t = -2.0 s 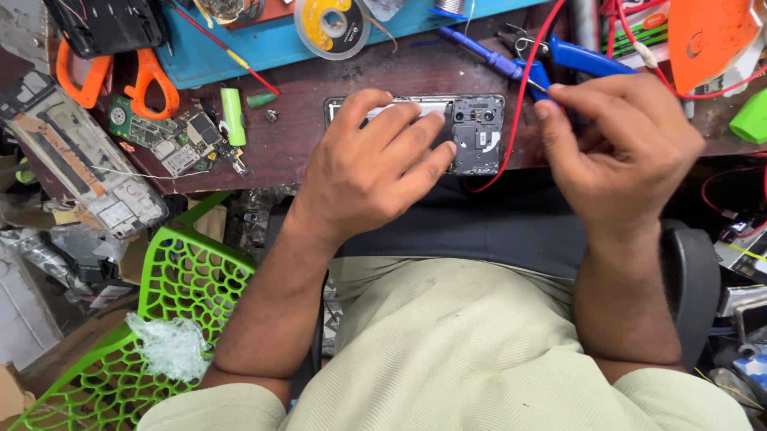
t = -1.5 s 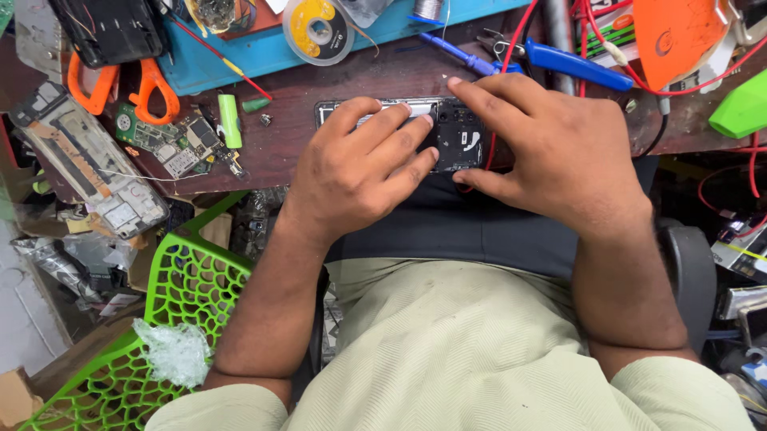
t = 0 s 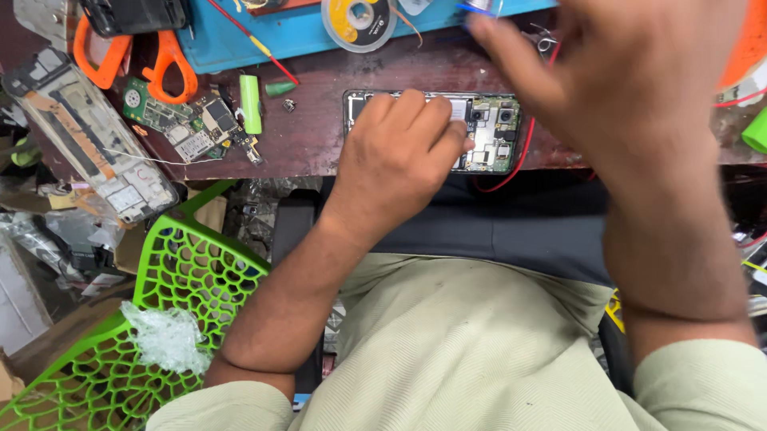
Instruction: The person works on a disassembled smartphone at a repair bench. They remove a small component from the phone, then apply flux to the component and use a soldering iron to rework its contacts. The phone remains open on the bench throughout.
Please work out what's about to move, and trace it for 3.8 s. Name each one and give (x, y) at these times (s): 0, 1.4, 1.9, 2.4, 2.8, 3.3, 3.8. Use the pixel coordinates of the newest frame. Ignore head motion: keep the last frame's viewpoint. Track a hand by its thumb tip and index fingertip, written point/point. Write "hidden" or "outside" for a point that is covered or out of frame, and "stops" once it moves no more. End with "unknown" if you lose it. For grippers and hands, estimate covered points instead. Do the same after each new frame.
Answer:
left hand: (465, 146)/(451, 133) (440, 136)/(446, 117) (439, 135)/(443, 114) (439, 138)/(443, 116) (437, 140)/(440, 123) (462, 143)/(446, 127) (467, 142)/(456, 109)
right hand: (510, 70)/(566, 59) (468, 173)/(477, 153) (472, 174)/(492, 144) (470, 170)/(486, 140) (469, 178)/(480, 158) (467, 201)/(475, 179) (469, 199)/(475, 177)

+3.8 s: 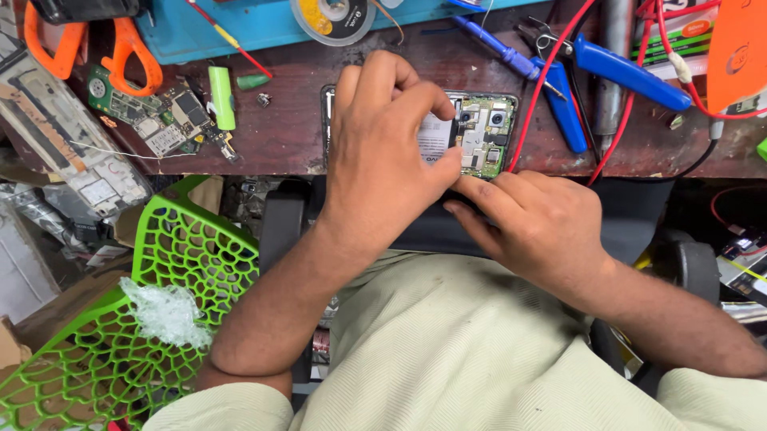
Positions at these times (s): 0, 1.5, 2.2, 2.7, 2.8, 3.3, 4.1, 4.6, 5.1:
small camera module: (497, 119) (497, 119) (497, 119) (497, 119) (497, 119) (495, 118) (535, 254) (542, 270) (546, 284)
left hand: (452, 148)/(440, 115) (453, 146)/(431, 125) (451, 147)/(426, 129) (451, 149)/(426, 131) (452, 149)/(427, 132) (452, 148)/(431, 132) (530, 282)/(535, 238) (544, 277)/(537, 254) (552, 285)/(537, 260)
right hand: (453, 207)/(458, 186) (528, 108)/(531, 101) (513, 105)/(528, 96) (510, 111)/(515, 88) (509, 117)/(511, 91) (512, 118)/(520, 105) (542, 247)/(561, 249) (549, 267)/(585, 245) (553, 293)/(567, 253)

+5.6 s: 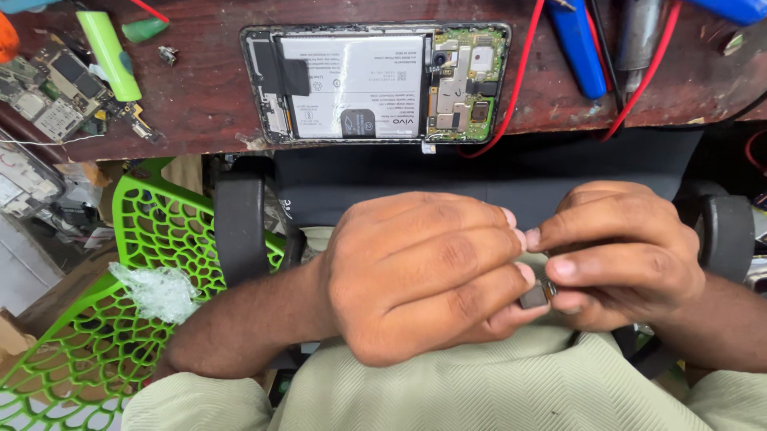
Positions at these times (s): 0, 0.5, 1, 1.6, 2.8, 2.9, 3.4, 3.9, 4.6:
small camera module: (535, 296) (548, 336) (545, 340) (544, 340) (540, 335) (542, 339) (548, 326) (539, 311) (545, 263)
left hand: (528, 281)/(514, 266) (538, 327)/(543, 295) (545, 326)/(536, 303) (543, 326)/(533, 308) (530, 318)/(528, 300) (535, 321)/(533, 300) (526, 309)/(535, 302) (516, 302)/(520, 290) (521, 265)/(514, 253)
right hand: (554, 300)/(563, 254) (566, 335)/(567, 298) (558, 335)/(557, 303) (554, 332)/(553, 300) (556, 335)/(554, 296) (557, 338)/(557, 300) (550, 312)/(566, 287) (557, 297)/(560, 271) (558, 268)/(535, 241)

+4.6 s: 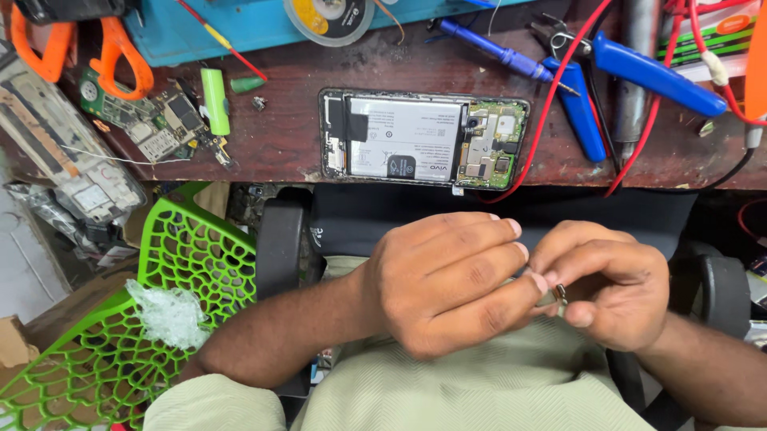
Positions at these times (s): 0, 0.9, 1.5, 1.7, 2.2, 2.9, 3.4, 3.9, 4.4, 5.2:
opened smartphone: (422, 139) (426, 149) (567, 295) (570, 347) (592, 387) (593, 386) (582, 378) (579, 374) (578, 373) (574, 356)
small camera module: (560, 297) (505, 229) (562, 385) (607, 420) hidden hidden hidden hidden hidden (623, 426)
left hand: (540, 293)/(536, 279) (398, 193)/(418, 99) (554, 355)/(528, 227) (550, 393)/(543, 248) outside/(566, 339) outside/(561, 349) outside/(546, 350) outside/(547, 347) outside/(547, 344) outside/(559, 333)
right hand: (570, 307)/(548, 282) (520, 234)/(518, 230) (586, 391)/(579, 379) (632, 421)/(619, 408) outside outside outside outside (670, 430)/outside (645, 417)/(637, 412)

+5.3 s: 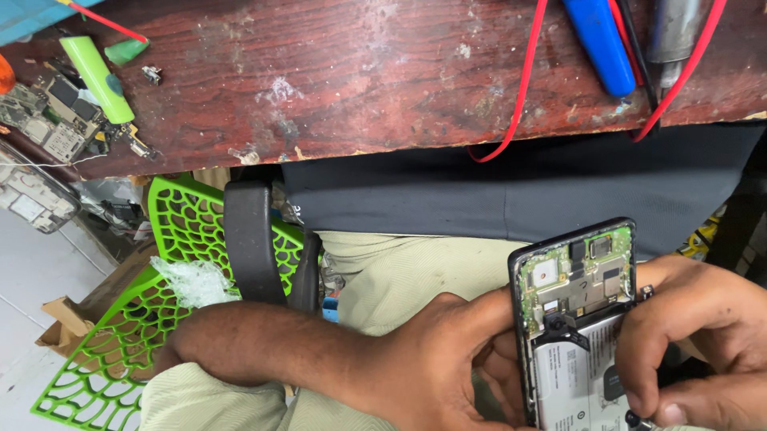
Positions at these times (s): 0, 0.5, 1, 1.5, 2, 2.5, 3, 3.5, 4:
opened smartphone: (584, 339) (578, 337) (574, 338) (571, 339) (617, 221) (565, 233) (544, 243) (527, 239) (531, 239)
small camera module: (635, 420) (627, 410) (622, 408) (618, 405) (572, 311) (517, 312) (499, 311) (491, 300) (501, 303)
left hand: outside/(567, 312) outside/(569, 314) outside/(564, 310) outside/(564, 306) (537, 299)/(512, 212) (527, 253)/(516, 224) (523, 244)/(510, 222) (519, 235)/(514, 213) (522, 241)/(509, 221)
right hand: (662, 417)/(653, 404) (651, 410)/(643, 394) (648, 407)/(640, 391) (644, 408)/(635, 390) (599, 314)/(601, 300) (541, 318)/(538, 305) (525, 321)/(521, 308) (513, 314)/(509, 303) (525, 312)/(522, 302)

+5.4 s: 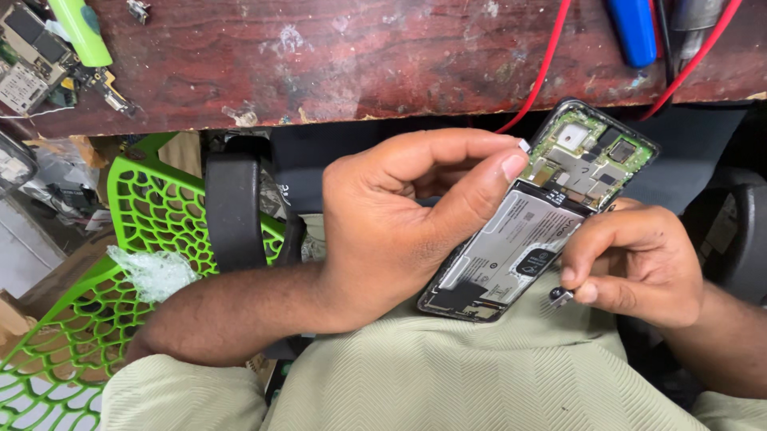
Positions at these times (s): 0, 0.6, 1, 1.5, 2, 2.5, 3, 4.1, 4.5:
opened smartphone: (539, 215) (541, 215) (555, 217) (557, 219) (555, 221) (546, 229) (544, 226) (543, 211) (529, 196)
small camera module: (560, 297) (566, 294) (537, 310) (532, 312) (525, 309) (512, 312) (513, 313) (534, 289) (527, 288)
left hand: (501, 174)/(506, 159) (523, 183)/(515, 153) (547, 209)/(531, 179) (536, 211)/(520, 180) (527, 211)/(518, 158) (523, 212)/(518, 167) (526, 209)/(510, 173) (523, 177)/(518, 132) (540, 196)/(533, 126)
right hand: (583, 291)/(580, 280) (587, 290)/(583, 276) (562, 306)/(560, 297) (557, 309)/(555, 302) (553, 307)/(545, 302) (540, 308)/(532, 306) (542, 308)/(534, 306) (557, 285)/(552, 277) (552, 285)/(548, 277)

